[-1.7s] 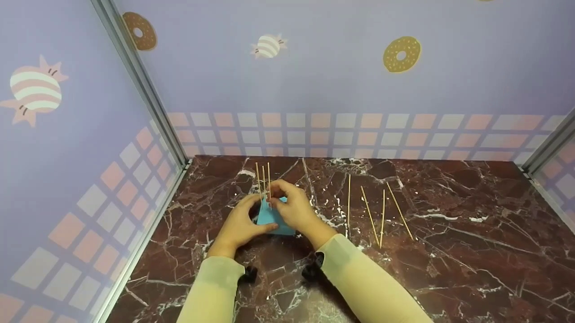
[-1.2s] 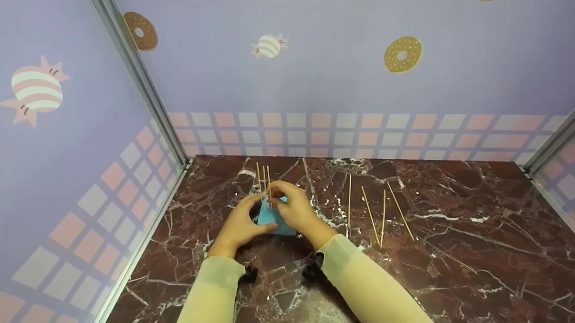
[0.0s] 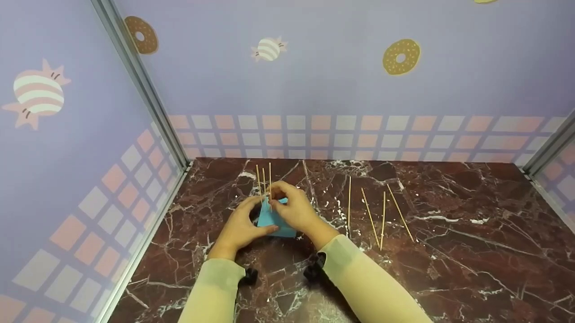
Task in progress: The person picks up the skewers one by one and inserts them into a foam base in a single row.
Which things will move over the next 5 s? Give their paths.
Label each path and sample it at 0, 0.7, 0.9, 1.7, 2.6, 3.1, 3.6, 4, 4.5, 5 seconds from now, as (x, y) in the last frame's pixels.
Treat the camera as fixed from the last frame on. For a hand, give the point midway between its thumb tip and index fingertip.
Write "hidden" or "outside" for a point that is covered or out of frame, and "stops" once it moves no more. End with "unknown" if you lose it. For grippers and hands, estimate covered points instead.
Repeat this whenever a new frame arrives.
wooden skewer: (402, 214) (402, 214) (402, 214) (402, 214) (402, 214) (403, 214) (405, 214) (410, 206) (408, 191) (402, 179)
right hand: (265, 193) (287, 183) (309, 182) (365, 185) (393, 196) (395, 207) (400, 210) (401, 201) (399, 184) (392, 173)

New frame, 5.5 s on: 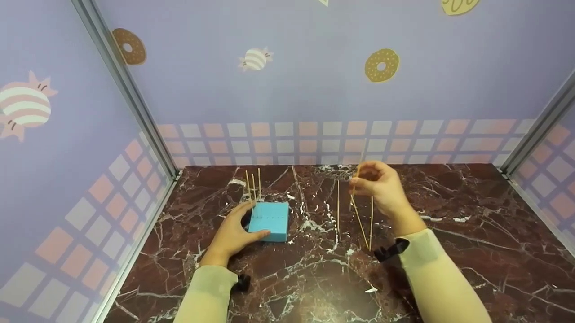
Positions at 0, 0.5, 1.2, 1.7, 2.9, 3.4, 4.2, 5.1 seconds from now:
wooden skewer: (358, 172) (324, 169) (294, 171) (277, 184) (267, 192) stops
right hand: (351, 173) (318, 165) (286, 173) (269, 185) (260, 192) (261, 193) (260, 198) (261, 198)

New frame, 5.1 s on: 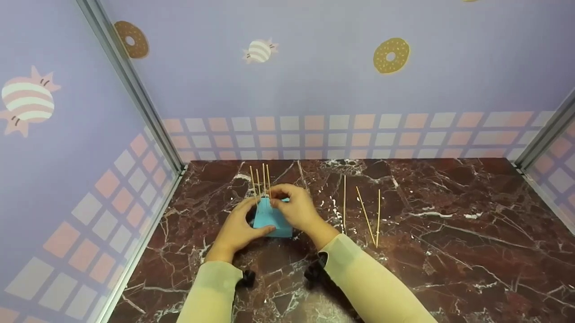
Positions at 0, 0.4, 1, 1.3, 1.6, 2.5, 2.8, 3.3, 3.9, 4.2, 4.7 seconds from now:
wooden skewer: (378, 218) (378, 218) (378, 218) (378, 218) (378, 218) (378, 218) (379, 219) (383, 218) (388, 213) (384, 209) (382, 196)
right hand: (266, 193) (279, 181) (328, 174) (351, 178) (359, 179) (371, 195) (373, 204) (375, 209) (383, 202) (376, 198) (376, 186)

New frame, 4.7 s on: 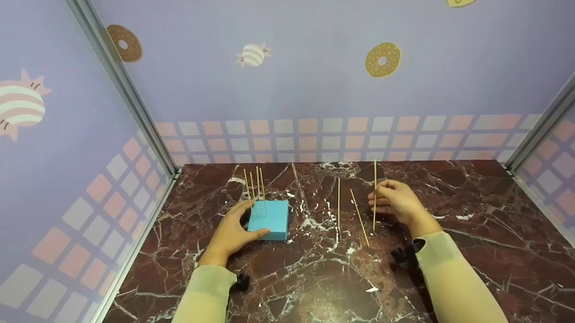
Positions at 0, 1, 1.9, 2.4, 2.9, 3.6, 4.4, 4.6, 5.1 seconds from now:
wooden skewer: (375, 198) (356, 181) (298, 173) (294, 177) (292, 178) (281, 185) (276, 187) stops
right hand: (369, 188) (350, 173) (294, 165) (290, 169) (287, 168) (276, 176) (271, 180) stops

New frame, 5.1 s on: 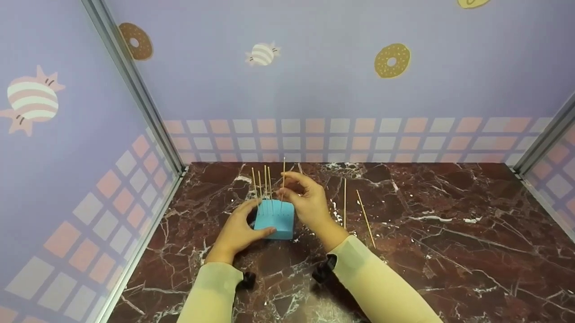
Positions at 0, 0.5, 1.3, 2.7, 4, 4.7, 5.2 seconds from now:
right hand: (276, 180) (271, 180) (270, 180) (268, 191) (268, 190) (269, 188) (308, 177)

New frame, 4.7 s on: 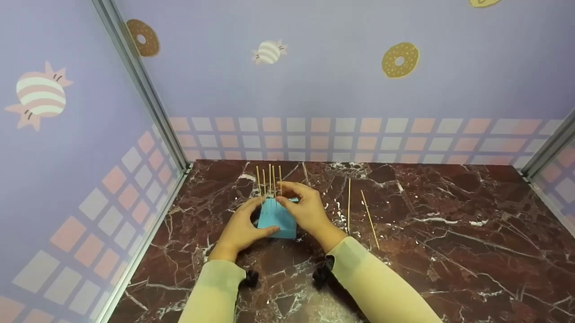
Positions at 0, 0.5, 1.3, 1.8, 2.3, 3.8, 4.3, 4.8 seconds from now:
wooden skewer: (370, 219) (370, 219) (370, 219) (370, 220) (372, 221) (381, 218) (354, 228) (357, 229)
right hand: (273, 187) (312, 176) (355, 185) (359, 200) (364, 205) (372, 209) (358, 209) (348, 223)

